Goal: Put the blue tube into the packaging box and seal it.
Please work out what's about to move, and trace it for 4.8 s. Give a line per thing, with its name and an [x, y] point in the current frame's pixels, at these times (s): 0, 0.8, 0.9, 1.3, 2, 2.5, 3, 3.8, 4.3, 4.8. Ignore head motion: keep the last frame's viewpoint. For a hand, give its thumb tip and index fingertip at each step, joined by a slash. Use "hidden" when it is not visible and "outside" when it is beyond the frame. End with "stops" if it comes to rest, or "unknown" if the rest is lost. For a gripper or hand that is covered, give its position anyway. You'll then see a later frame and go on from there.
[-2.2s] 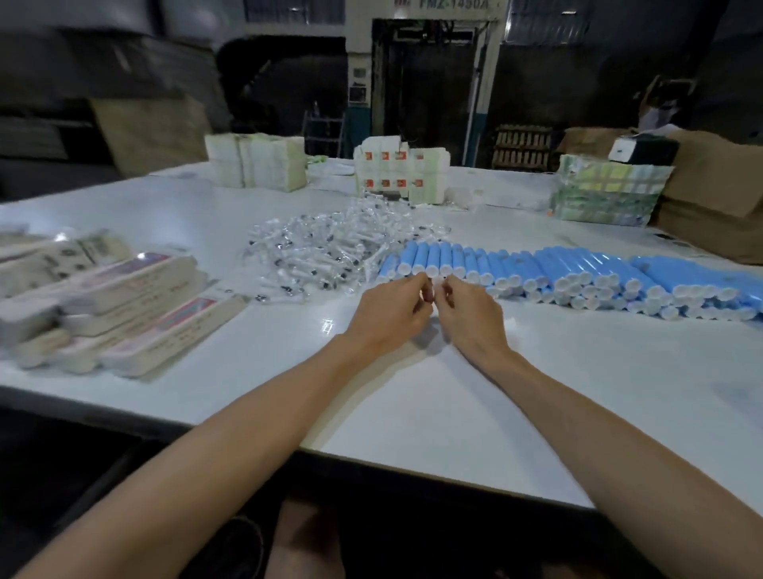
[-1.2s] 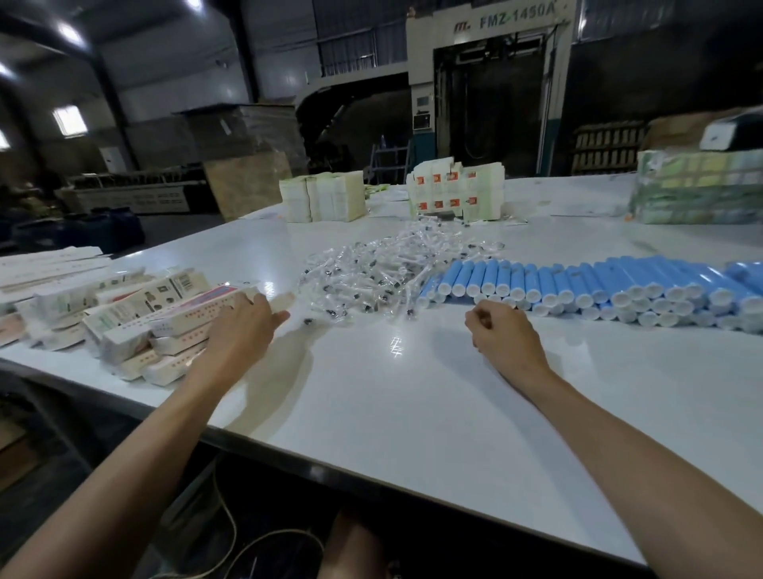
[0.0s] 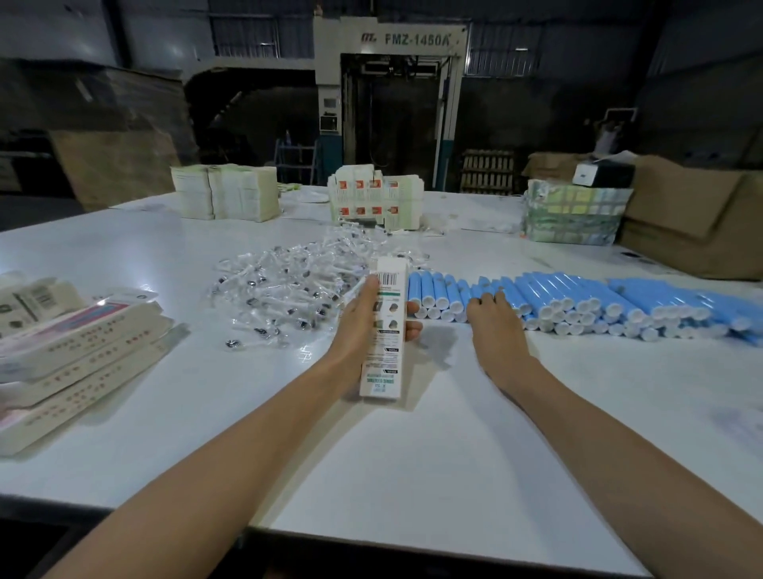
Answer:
white printed packaging box: [385, 331] [405, 329] [409, 329] [408, 332] [322, 282] [276, 260] [330, 285] [401, 322] stops
blue tube with white cap: [480, 298] [480, 224] [470, 210] [449, 243] hidden hidden hidden hidden hidden hidden
white brush head in clear wrapper: hidden hidden hidden hidden hidden hidden [390, 290] [425, 228] [411, 246] hidden
left hand: [373, 277]/[398, 288] [413, 302]/[417, 291] [418, 303]/[420, 291] [420, 305]/[423, 293] [334, 253]/[339, 251] [286, 240]/[292, 233] [339, 258]/[356, 257] [411, 294]/[410, 275] [415, 293]/[412, 278] [409, 293]/[393, 266]
right hand: [495, 332]/[482, 311] [480, 229]/[466, 232] [465, 211]/[458, 211] [442, 249]/[471, 191] [352, 317]/[341, 319] [284, 345]/[284, 320] [407, 289]/[400, 282] [440, 202]/[439, 195] [408, 233]/[405, 230] [427, 275]/[431, 247]

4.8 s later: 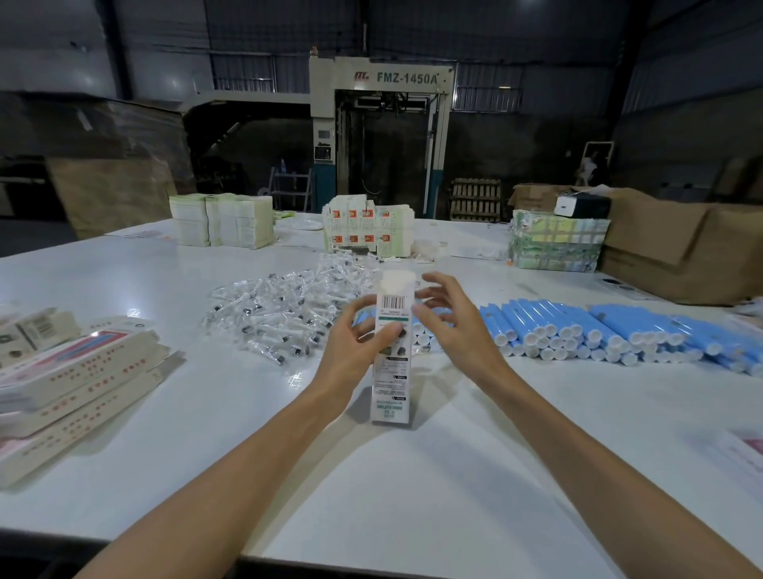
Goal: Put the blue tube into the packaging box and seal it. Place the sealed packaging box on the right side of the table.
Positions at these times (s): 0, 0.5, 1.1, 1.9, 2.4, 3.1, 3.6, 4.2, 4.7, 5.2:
white printed packaging box: [392, 352] [403, 358] [421, 384] [416, 383] [418, 392] [410, 376] [412, 387] [420, 380] [428, 366] outside
left hand: [400, 322]/[384, 296] [410, 324]/[398, 289] [430, 343]/[421, 308] [425, 344]/[417, 310] [436, 358]/[412, 307] [420, 340]/[403, 304] [402, 322]/[399, 312] [402, 319]/[399, 312] [390, 313]/[390, 306] [422, 372]/[436, 356]
right hand: [416, 304]/[420, 278] [416, 319]/[410, 302] [440, 305]/[437, 296] [433, 307]/[428, 299] [433, 317]/[426, 315] [422, 320]/[418, 305] [422, 321]/[418, 314] [427, 314]/[421, 303] [424, 320]/[400, 336] [675, 399]/[712, 400]

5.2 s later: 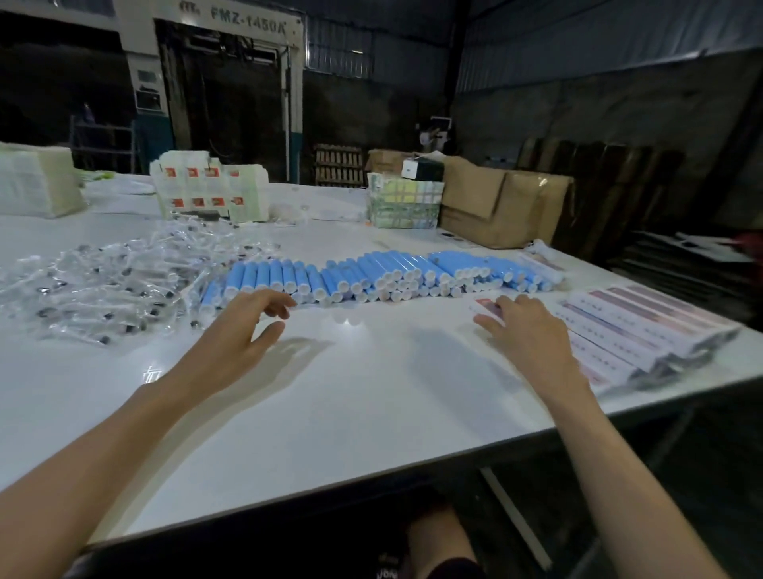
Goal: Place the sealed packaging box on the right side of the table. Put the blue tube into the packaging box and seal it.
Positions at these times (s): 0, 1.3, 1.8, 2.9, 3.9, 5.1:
white printed packaging box: [525, 337] [515, 324] stops
white printed packaging box: outside outside outside [200, 264] [223, 287] [222, 288]
left hand: [279, 324]/[292, 306] [248, 323]/[257, 325] [90, 316]/[82, 298] [175, 224]/[199, 254] [244, 280]/[251, 272] [236, 273]/[239, 265]
right hand: [477, 312]/[500, 309] [282, 293]/[296, 309] [259, 323]/[274, 339] [296, 293]/[300, 312] [314, 275]/[316, 272] [250, 236]/[242, 221]

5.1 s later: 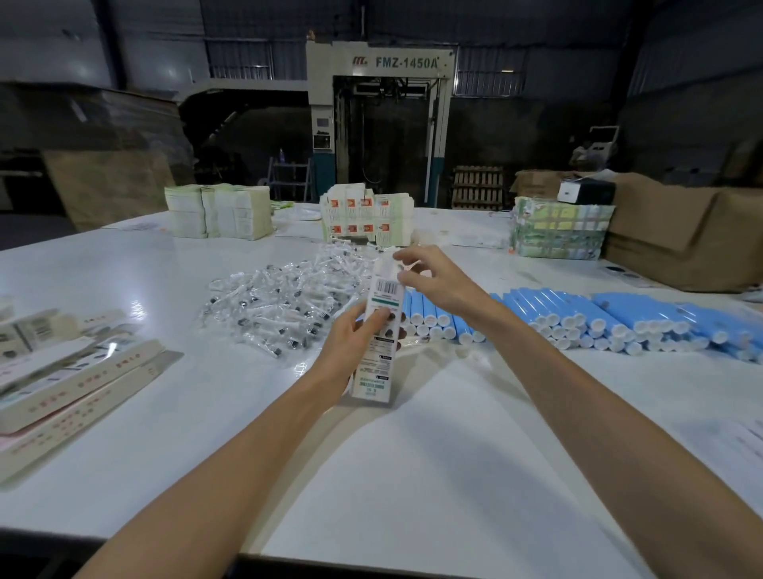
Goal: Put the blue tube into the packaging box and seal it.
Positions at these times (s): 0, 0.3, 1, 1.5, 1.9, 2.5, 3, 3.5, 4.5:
white printed packaging box: [380, 334] [349, 329] [385, 338] [396, 345] [395, 344] [396, 345] [407, 346] [417, 364] [423, 377]
white brush head in clear wrapper: hidden hidden [447, 278] [427, 234] [414, 260] hidden hidden hidden hidden
left hand: [385, 308]/[388, 299] [353, 303]/[355, 300] [395, 317]/[394, 307] [405, 319]/[406, 310] [411, 318]/[409, 308] [407, 318]/[409, 307] [415, 319]/[391, 275] [418, 328]/[408, 289] [430, 337]/[421, 298]
right hand: [401, 271]/[395, 256] [405, 325]/[395, 323] [454, 271]/[452, 261] [440, 220]/[440, 209] [419, 243]/[417, 233] [413, 294]/[407, 286] [425, 301]/[429, 279] [431, 305]/[420, 300] [445, 298]/[435, 300]

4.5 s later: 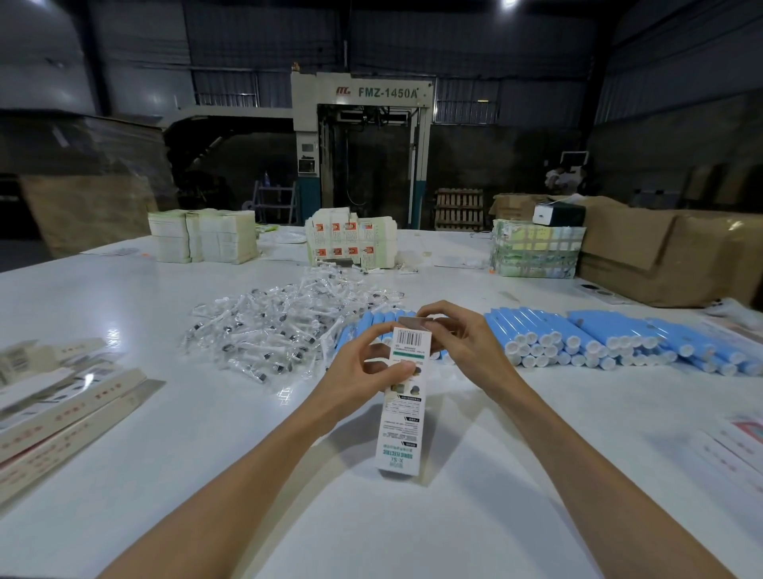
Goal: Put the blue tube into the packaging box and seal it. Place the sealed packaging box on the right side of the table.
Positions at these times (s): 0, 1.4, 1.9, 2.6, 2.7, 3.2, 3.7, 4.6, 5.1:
white printed packaging box: [405, 398] [400, 388] [400, 383] [505, 376] [600, 375] outside outside hidden hidden
white printed packaging box: [69, 409] [69, 409] [69, 409] [69, 409] [69, 409] [69, 409] [69, 409] [69, 409] [47, 419]
left hand: [413, 358]/[404, 320] [405, 354]/[392, 316] [406, 349]/[388, 315] [417, 381]/[417, 338] [419, 392]/[430, 363] [423, 401]/[437, 391] [406, 384]/[419, 386] [195, 365]/[180, 344] [122, 394]/[77, 375]
right hand: [426, 320]/[417, 322] [406, 331]/[402, 317] [409, 325]/[407, 307] [488, 360]/[502, 355] [570, 361]/[595, 360] outside [528, 349]/[537, 361] [394, 367]/[405, 389] [392, 369]/[403, 391]

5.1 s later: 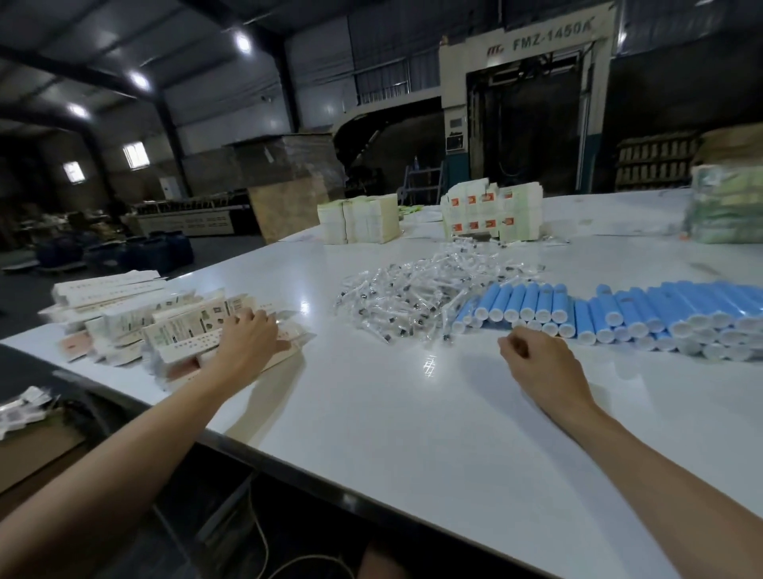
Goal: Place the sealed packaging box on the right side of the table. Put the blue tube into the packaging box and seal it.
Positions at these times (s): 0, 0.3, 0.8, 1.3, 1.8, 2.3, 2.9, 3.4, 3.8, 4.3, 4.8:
white printed packaging box: [242, 343] [252, 338] [345, 323] [464, 324] [452, 319] [451, 316] [455, 327] [445, 326] [415, 303] [385, 293] [417, 310]
blue tube with white cap: hidden hidden hidden hidden hidden [573, 283] [529, 234] [503, 267] hidden hidden hidden
left hand: [289, 337]/[265, 321] [288, 320]/[268, 315] [372, 323]/[354, 300] [489, 289]/[481, 299] [479, 310]/[488, 304] [488, 311]/[485, 299] [495, 315]/[490, 304] [492, 309]/[489, 301] [460, 295]/[460, 291] [444, 287]/[438, 272] [458, 298]/[450, 289]
right hand: [505, 339]/[517, 363] [503, 340]/[513, 363] [499, 341]/[510, 362] [521, 326]/[520, 344] [565, 288]/[575, 294] [570, 291]/[577, 283] [518, 226]/[547, 214] [500, 269]/[504, 258] [487, 288]/[471, 297] [452, 308]/[428, 320] [517, 274]/[518, 267]

